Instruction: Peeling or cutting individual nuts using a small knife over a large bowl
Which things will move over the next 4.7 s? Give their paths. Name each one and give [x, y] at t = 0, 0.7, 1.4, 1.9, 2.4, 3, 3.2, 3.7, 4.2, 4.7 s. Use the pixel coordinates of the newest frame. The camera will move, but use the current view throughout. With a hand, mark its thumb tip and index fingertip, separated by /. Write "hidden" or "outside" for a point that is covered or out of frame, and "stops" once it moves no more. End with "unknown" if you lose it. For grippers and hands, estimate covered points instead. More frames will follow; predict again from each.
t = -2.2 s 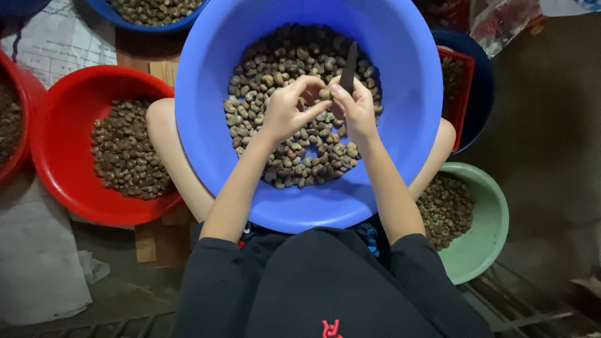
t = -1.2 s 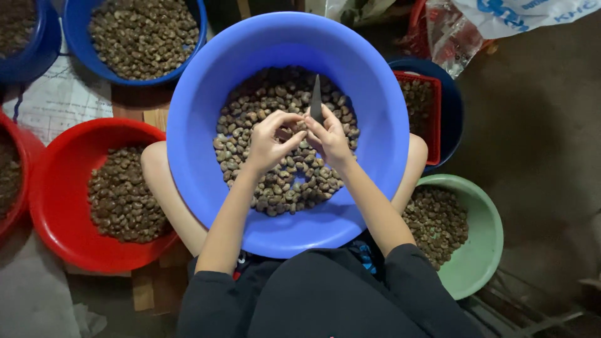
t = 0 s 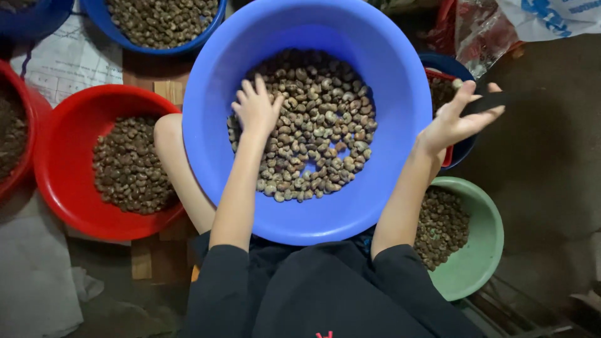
small dark knife: [490, 101] [383, 88] [352, 86] [351, 85] [336, 97] [345, 88] [346, 85] [346, 93] [336, 96] [353, 88]
cashew nut: hidden hidden [326, 96] [326, 98] [311, 89] [331, 105] [329, 103] [326, 96] [318, 91] [333, 105]
left hand: [285, 96]/[259, 76] [310, 88]/[310, 82] [327, 106]/[326, 89] [325, 102]/[326, 93] [313, 95]/[312, 89] [325, 112]/[329, 104] [325, 110]/[329, 105] [325, 105]/[327, 96] [318, 101]/[323, 96] [333, 114]/[332, 96]
right hand: [468, 86]/[486, 84] [381, 84]/[401, 75] [336, 94]/[334, 91] [338, 97]/[339, 93] [336, 104]/[336, 96] [339, 98]/[338, 107] [338, 99]/[336, 104] [330, 102]/[333, 103] [336, 102]/[340, 104] [339, 98]/[334, 106]

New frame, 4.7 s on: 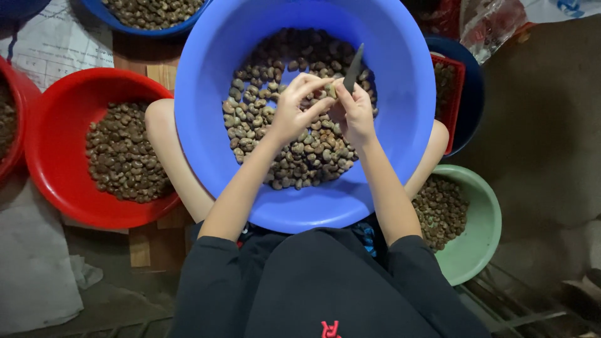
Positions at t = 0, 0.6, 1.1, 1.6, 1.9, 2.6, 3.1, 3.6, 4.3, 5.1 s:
small dark knife: [353, 71] [331, 87] [341, 83] [345, 89] [475, 94] [370, 70] [349, 74] [341, 92] [346, 83] [334, 90]
cashew nut: [332, 89] [320, 84] [319, 88] [327, 99] [446, 69] hidden hidden hidden hidden hidden
cashew nut: hidden hidden hidden hidden hidden [343, 89] [332, 90] [316, 74] [328, 96] [312, 82]
left hand: [332, 99]/[331, 79] [321, 91]/[324, 90] [319, 95]/[315, 101] [326, 109]/[329, 104] [310, 129]/[306, 128] [338, 98]/[341, 91] [328, 92]/[335, 100] [316, 84]/[321, 85] [324, 107]/[325, 94] [311, 90]/[311, 80]
right hand: [339, 82]/[333, 91] [336, 91]/[336, 89] [343, 87]/[339, 95] [330, 100]/[334, 90] [461, 78]/[479, 73] [352, 81]/[355, 85] [338, 88]/[337, 88] [339, 91]/[341, 93] [330, 92]/[333, 99] [334, 96]/[334, 90]

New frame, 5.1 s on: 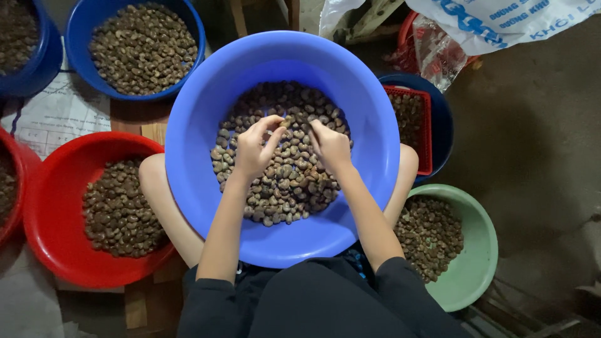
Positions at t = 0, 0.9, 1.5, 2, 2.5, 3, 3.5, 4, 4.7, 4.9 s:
small dark knife: [309, 127] [303, 127] [331, 119] [416, 106] [403, 105] [393, 118] [345, 105] [311, 119] [314, 123] [318, 114]
cashew nut: [285, 122] [293, 127] [310, 132] hidden hidden hidden hidden hidden hidden hidden
cashew nut: hidden hidden hidden hidden hidden hidden [305, 116] [292, 120] [302, 132] [300, 128]
left hand: [285, 129]/[285, 121] [296, 135]/[298, 129] [314, 137]/[309, 131] [307, 159]/[284, 141] [343, 190]/[351, 178] [264, 121]/[258, 124] [303, 123]/[312, 116] [292, 128]/[297, 128] [303, 143]/[301, 135] [302, 134]/[302, 126]
right hand: [309, 132]/[309, 126] [306, 132]/[307, 130] [317, 126]/[321, 123] [403, 98]/[417, 94] [390, 100]/[398, 96] [383, 112]/[388, 108] [339, 112]/[339, 110] [314, 128]/[313, 126] [305, 129]/[309, 134] [313, 123]/[311, 131]

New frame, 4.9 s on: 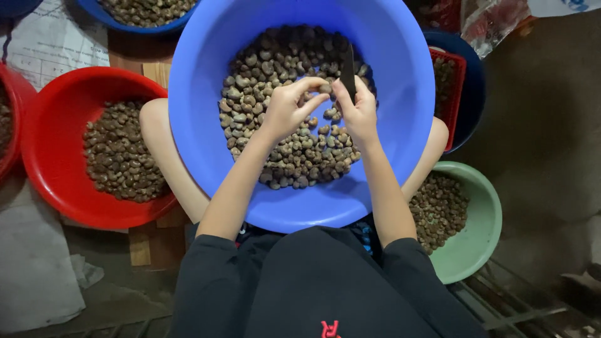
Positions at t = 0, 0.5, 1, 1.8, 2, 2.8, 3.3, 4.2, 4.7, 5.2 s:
small dark knife: [347, 73] [341, 86] [354, 74] [346, 85] [442, 78] [357, 74] [337, 74] [331, 76] [334, 78] [348, 71]
cashew nut: [325, 88] [317, 77] [330, 92] [323, 101] hidden hidden hidden hidden hidden hidden
cashew nut: hidden hidden hidden hidden hidden hidden hidden [309, 67] [311, 73] [328, 88]
left hand: [326, 96]/[327, 85] [317, 85]/[319, 75] [329, 101]/[333, 91] [331, 111]/[331, 105] [300, 92]/[293, 94] [281, 94]/[274, 94] [309, 100]/[307, 94] [308, 79]/[309, 61] [314, 85]/[313, 68] [327, 105]/[323, 87]
right hand: [340, 84]/[336, 93] [343, 91]/[342, 85] [342, 88]/[342, 88] [327, 100]/[334, 94] [420, 77]/[450, 75] [345, 75]/[348, 73] [332, 82]/[336, 80] [336, 83]/[338, 83] [340, 88]/[343, 85] [334, 84]/[331, 89]

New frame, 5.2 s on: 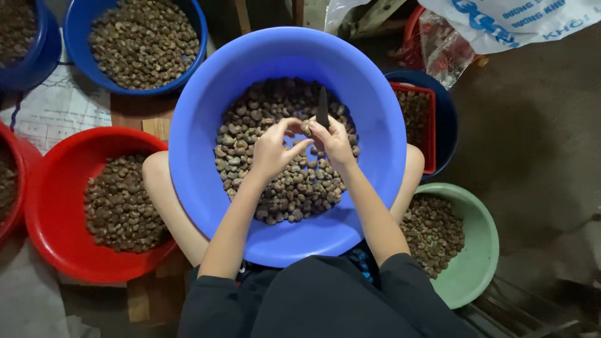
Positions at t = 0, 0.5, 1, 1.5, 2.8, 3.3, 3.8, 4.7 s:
small dark knife: [322, 110] [319, 122] [306, 129] [321, 116] [301, 116] [388, 110] [336, 118] [326, 124]
cashew nut: [306, 126] [303, 125] [290, 120] [302, 133] [289, 121] hidden hidden hidden
cashew nut: hidden hidden hidden hidden hidden hidden [280, 125] [305, 129]
left hand: [307, 141]/[302, 126] [299, 131]/[307, 135] [289, 127]/[294, 130] [304, 140]/[298, 132] [291, 129]/[292, 122] [267, 139]/[260, 135] [277, 130]/[272, 134] [301, 140]/[303, 131]
right hand: [312, 122]/[310, 127] [309, 127]/[306, 126] [313, 131]/[312, 132] [311, 131]/[308, 128] [309, 127]/[311, 135] [372, 108]/[377, 103] [347, 113]/[340, 115] [316, 128]/[319, 132]

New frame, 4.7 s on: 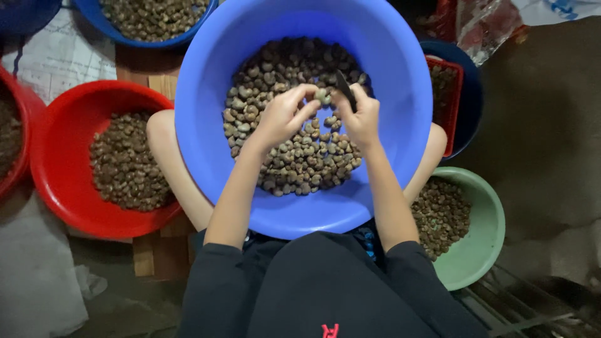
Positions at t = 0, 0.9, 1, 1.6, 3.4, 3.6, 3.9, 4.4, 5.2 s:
small dark knife: [346, 91] [323, 101] [324, 98] [332, 91] outside hidden hidden hidden [339, 84]
cashew nut: [322, 96] [310, 92] [303, 88] [316, 112] hidden hidden hidden hidden hidden
left hand: [317, 108]/[319, 98] [308, 97]/[308, 86] [305, 97]/[305, 86] [320, 121]/[317, 109] [325, 122]/[322, 113] [319, 125]/[320, 114] [295, 127]/[285, 113] [300, 121]/[297, 115] [314, 103]/[316, 99]
right hand: [334, 95]/[336, 100] [325, 103]/[324, 97] [325, 104]/[325, 96] [320, 107]/[319, 102] outside outside unknown

